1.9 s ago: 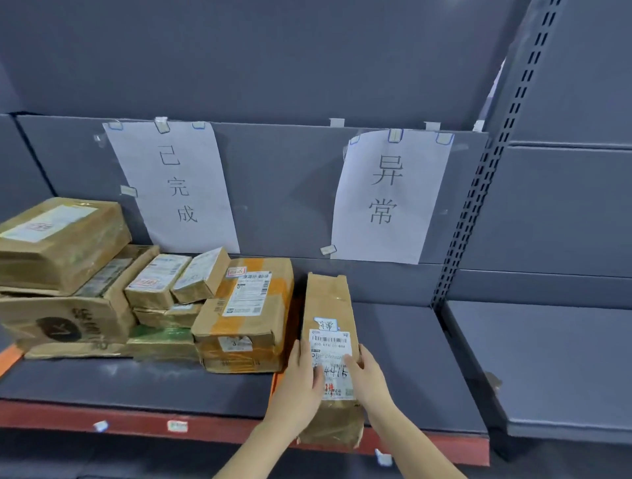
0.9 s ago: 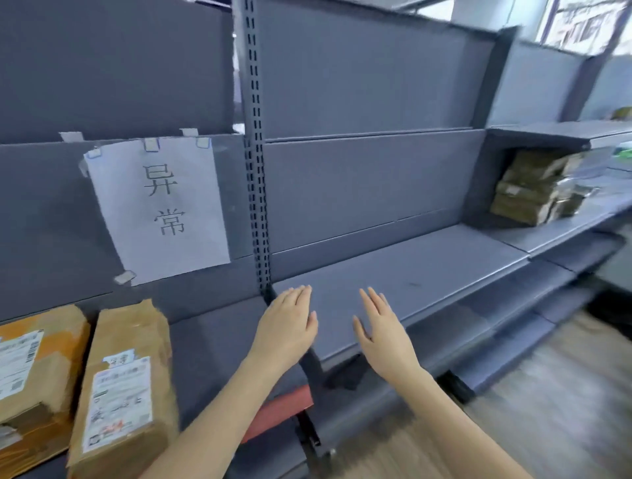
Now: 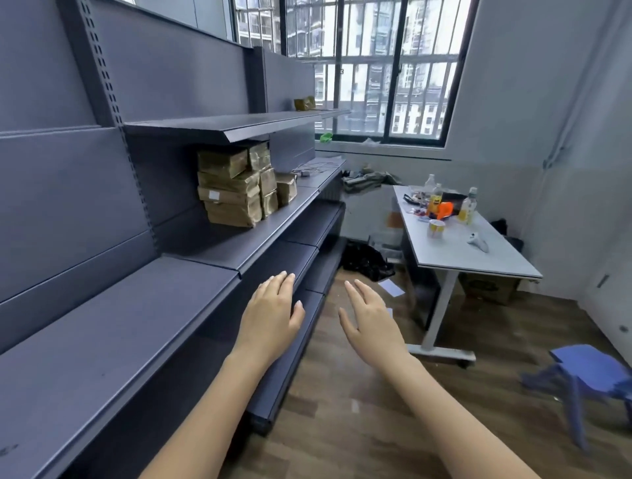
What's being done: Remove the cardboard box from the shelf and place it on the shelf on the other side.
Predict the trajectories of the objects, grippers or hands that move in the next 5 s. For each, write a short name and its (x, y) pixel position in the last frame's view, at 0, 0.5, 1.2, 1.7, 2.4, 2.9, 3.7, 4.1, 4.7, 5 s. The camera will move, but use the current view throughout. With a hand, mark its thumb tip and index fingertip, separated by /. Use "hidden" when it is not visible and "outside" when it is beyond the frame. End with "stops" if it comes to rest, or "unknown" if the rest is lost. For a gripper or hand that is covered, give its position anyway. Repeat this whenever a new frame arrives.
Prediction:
plain taped cardboard box with red-stamped label: (285, 188) (285, 188) (285, 188) (285, 188) (282, 181) (313, 151) (336, 163) (355, 193) (386, 381) hidden
left hand: (300, 297)/(292, 266) (340, 206)/(335, 191) (324, 173)/(315, 166) (295, 165)/(285, 161) (296, 179)/(279, 176) (327, 147)/(309, 145) (351, 158)/(344, 154) (367, 181)/(371, 182) (388, 305)/(448, 362) unknown
right hand: (340, 305)/(347, 276) (362, 212)/(365, 197) (337, 176)/(333, 167) (305, 166)/(299, 158) (294, 182)/(284, 173) (324, 152)/(312, 143) (346, 162)/(328, 150) (359, 188)/(341, 175) (367, 328)/(328, 347) unknown

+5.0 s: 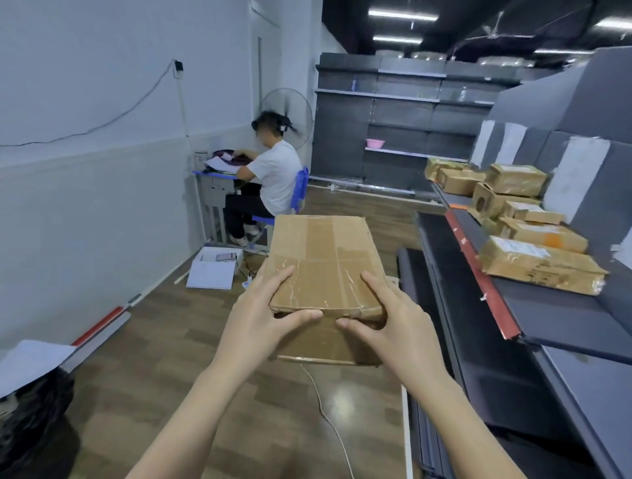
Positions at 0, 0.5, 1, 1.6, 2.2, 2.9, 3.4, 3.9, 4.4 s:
plain taped cardboard box with red-stamped label: (324, 283) (355, 179) (407, 162) (480, 161) (480, 156) (480, 139) (486, 133) (486, 136) (496, 138)
left hand: (322, 315)/(298, 260) (353, 186)/(344, 167) (402, 162)/(400, 151) (466, 159)/(481, 155) (464, 158)/(485, 145) (474, 161)/(484, 138) (478, 161)/(490, 139) (481, 142)/(500, 137) (492, 146)/(506, 136)
right hand: (336, 321)/(360, 266) (357, 194)/(375, 172) (405, 171)/(421, 158) (472, 170)/(494, 159) (473, 169)/(494, 163) (467, 151)/(484, 139) (467, 140)/(499, 140) (479, 149)/(503, 155) (504, 153)/(520, 149)

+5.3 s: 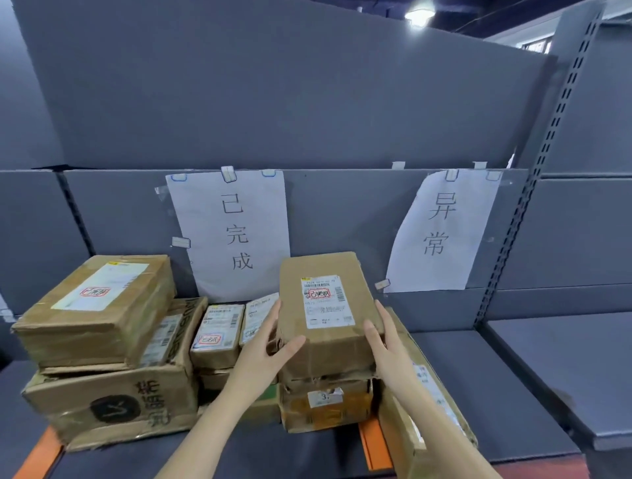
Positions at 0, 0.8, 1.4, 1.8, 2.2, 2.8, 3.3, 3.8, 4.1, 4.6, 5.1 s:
plain taped cardboard box with red-stamped label: (327, 314) (311, 309) stops
left hand: (306, 336)/(284, 294) (420, 325)/(418, 296) outside unknown
right hand: (365, 316)/(375, 296) (478, 349)/(495, 312) unknown

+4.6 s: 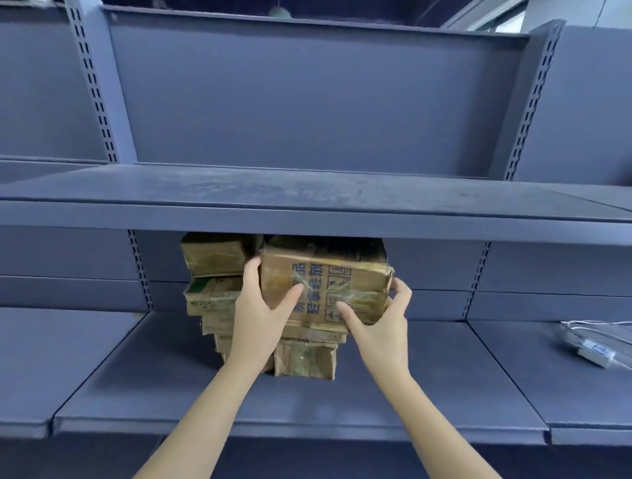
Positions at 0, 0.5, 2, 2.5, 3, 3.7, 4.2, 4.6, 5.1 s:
cardboard box with blue printing: (324, 281) (264, 344) hidden hidden hidden outside outside outside outside
left hand: (303, 286)/(266, 251) (186, 345)/(141, 279) unknown
right hand: (337, 303)/(381, 274) (283, 379)/(344, 263) unknown

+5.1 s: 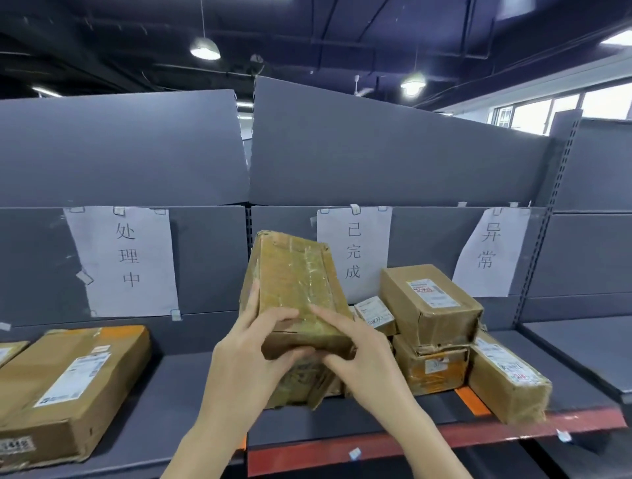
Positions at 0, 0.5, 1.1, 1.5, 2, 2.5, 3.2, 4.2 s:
cardboard box with blue printing: (294, 301) (293, 294) (279, 312) (163, 368) (121, 399) (126, 349) (132, 343) hidden
left hand: (311, 355)/(306, 316) (281, 358)/(266, 300) (262, 370)/(212, 299) (155, 429)/(85, 364) (118, 434)/(84, 386) (121, 371)/(117, 350) (255, 308)/(257, 282) outside
right hand: (319, 353)/(304, 302) (341, 357)/(353, 313) (312, 355)/(343, 293) (227, 406)/(226, 343) (164, 430)/(198, 378) (172, 386)/(200, 348) (281, 339)/(296, 306) outside

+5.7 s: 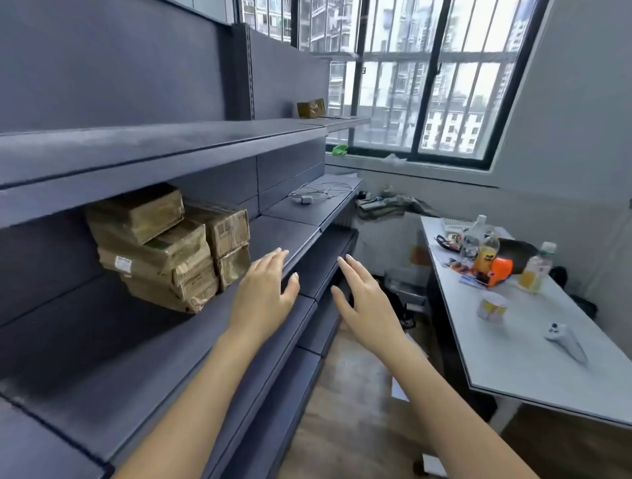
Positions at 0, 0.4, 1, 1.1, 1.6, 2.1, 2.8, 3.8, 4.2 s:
small plain cardboard box: (136, 213) (136, 213) (136, 213) (136, 213) (149, 214) (138, 257) hidden hidden hidden
left hand: (294, 269)/(285, 243) (252, 231)/(240, 214) (183, 226)/(136, 219) (174, 225)/(117, 216) (165, 209)/(128, 193) (185, 264)/(136, 247) unknown
right hand: (332, 285)/(338, 254) (284, 230)/(281, 207) (216, 225)/(203, 197) (199, 222)/(188, 197) (182, 204)/(175, 182) (210, 247)/(190, 215) unknown

